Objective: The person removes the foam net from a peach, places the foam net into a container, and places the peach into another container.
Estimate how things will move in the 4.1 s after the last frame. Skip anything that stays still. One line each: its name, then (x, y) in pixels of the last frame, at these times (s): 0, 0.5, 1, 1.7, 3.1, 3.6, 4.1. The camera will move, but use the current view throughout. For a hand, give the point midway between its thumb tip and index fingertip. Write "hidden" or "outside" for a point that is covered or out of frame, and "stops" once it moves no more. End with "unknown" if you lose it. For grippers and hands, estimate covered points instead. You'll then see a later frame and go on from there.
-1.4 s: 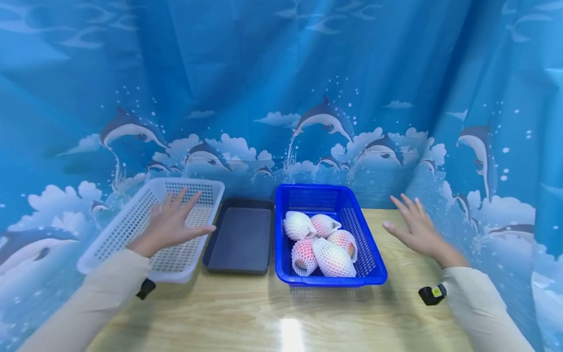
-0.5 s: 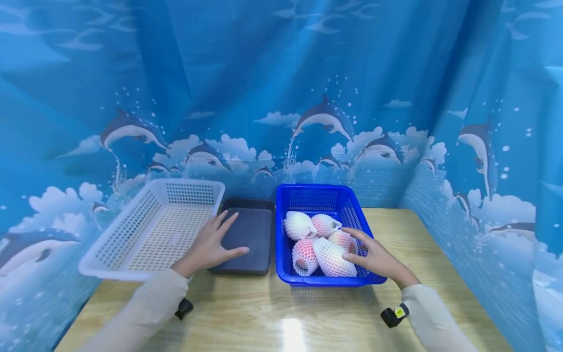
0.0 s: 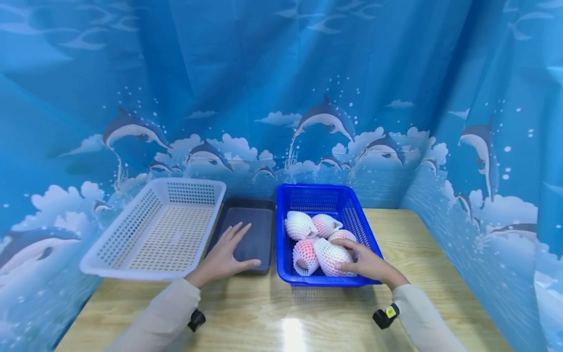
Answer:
pink and yellow peach: (333, 260) (334, 260) (334, 260) (336, 258) (299, 245) (266, 246) (242, 262)
white foam net: (333, 258) (332, 259) (333, 259) (334, 256) (299, 242) (265, 242) (241, 259)
left hand: (254, 243) (267, 252) unknown
right hand: (332, 255) (330, 260) (331, 259) (334, 252) (303, 237) (267, 238) (243, 256)

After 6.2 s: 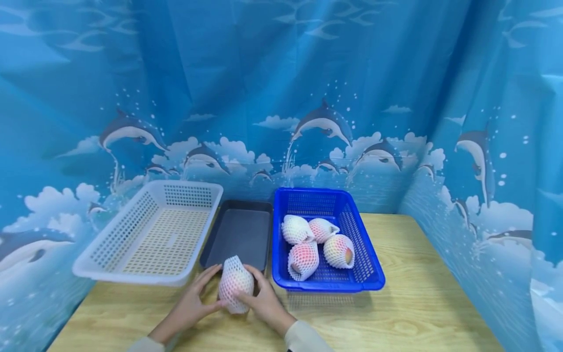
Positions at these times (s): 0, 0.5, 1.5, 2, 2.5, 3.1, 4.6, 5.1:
right hand: (238, 279) (240, 280) (251, 283) (258, 292) (255, 298) (262, 296) (251, 287) (246, 286)

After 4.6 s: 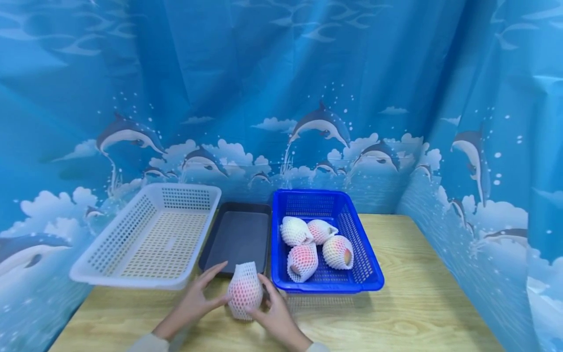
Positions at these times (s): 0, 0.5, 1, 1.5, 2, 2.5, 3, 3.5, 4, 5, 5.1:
pink and yellow peach: (245, 292) (244, 291) (243, 290) (240, 289) (237, 277) (250, 260) (263, 244) (267, 239) stops
white foam net: (245, 290) (244, 289) (243, 288) (240, 286) (236, 274) (249, 257) (261, 243) (264, 238) stops
left hand: (228, 280) (229, 284) (231, 283) (228, 280) (222, 269) (231, 256) (227, 231) (234, 228) (238, 232) (247, 236) (247, 237)
right hand: (251, 289) (245, 288) (248, 289) (244, 286) (240, 274) (251, 253) (262, 241) (265, 235) (268, 236) (272, 232) (272, 231)

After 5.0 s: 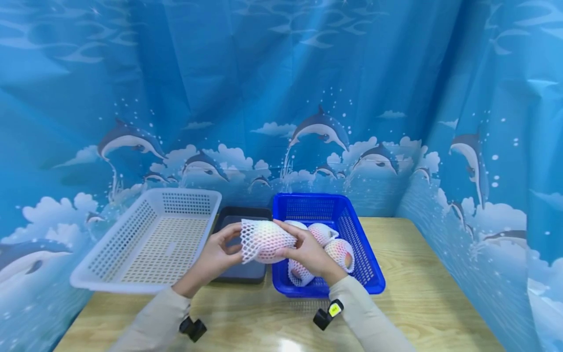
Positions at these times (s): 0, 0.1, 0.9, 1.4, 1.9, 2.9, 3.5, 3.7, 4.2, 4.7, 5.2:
pink and yellow peach: (270, 242) (269, 241) (260, 240) (257, 240) (253, 241) (234, 240) (205, 239) (194, 240) (169, 244) (149, 247) (149, 249)
white foam net: (267, 242) (266, 241) (264, 241) (262, 242) (260, 242) (257, 242) (261, 235) (258, 233) (246, 223) (241, 219) (237, 231)
left hand: (248, 240) (248, 240) (251, 239) (249, 239) (248, 239) (233, 236) (204, 233) (192, 235) (164, 238) (147, 241) (147, 242)
right hand: (273, 235) (273, 235) (274, 233) (271, 236) (271, 237) (272, 236) (278, 235) (274, 234) (260, 224) (251, 225) (244, 241)

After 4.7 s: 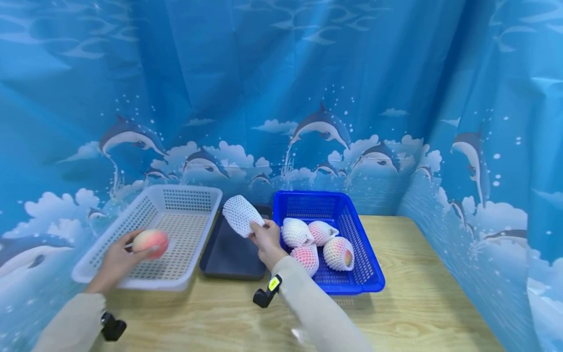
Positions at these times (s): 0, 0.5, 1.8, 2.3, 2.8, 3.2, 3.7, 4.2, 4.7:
white foam net: (242, 216) (237, 228) (232, 241) (231, 241) (233, 242) stops
right hand: (252, 222) (245, 238) (240, 248) (241, 247) (243, 245) (244, 244) (240, 235) (247, 224) (268, 221)

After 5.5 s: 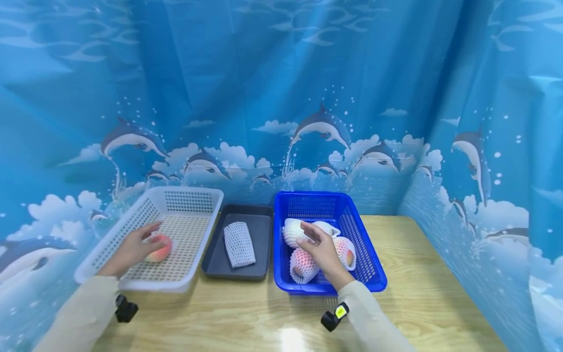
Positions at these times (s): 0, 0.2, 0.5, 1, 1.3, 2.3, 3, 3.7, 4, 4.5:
peach wrapped in white foam net: (304, 263) (304, 263) (304, 263) (304, 263) (304, 263) (304, 263) (304, 263) (304, 258) (303, 254) (294, 250)
left hand: (163, 232) (174, 228) (190, 227) (214, 234) (227, 243) (237, 255) (234, 253) (227, 250) (224, 249) (220, 252)
right hand: (299, 232) (302, 236) (305, 241) (303, 251) (301, 257) (297, 259) (300, 260) (302, 252) (303, 249) (292, 243)

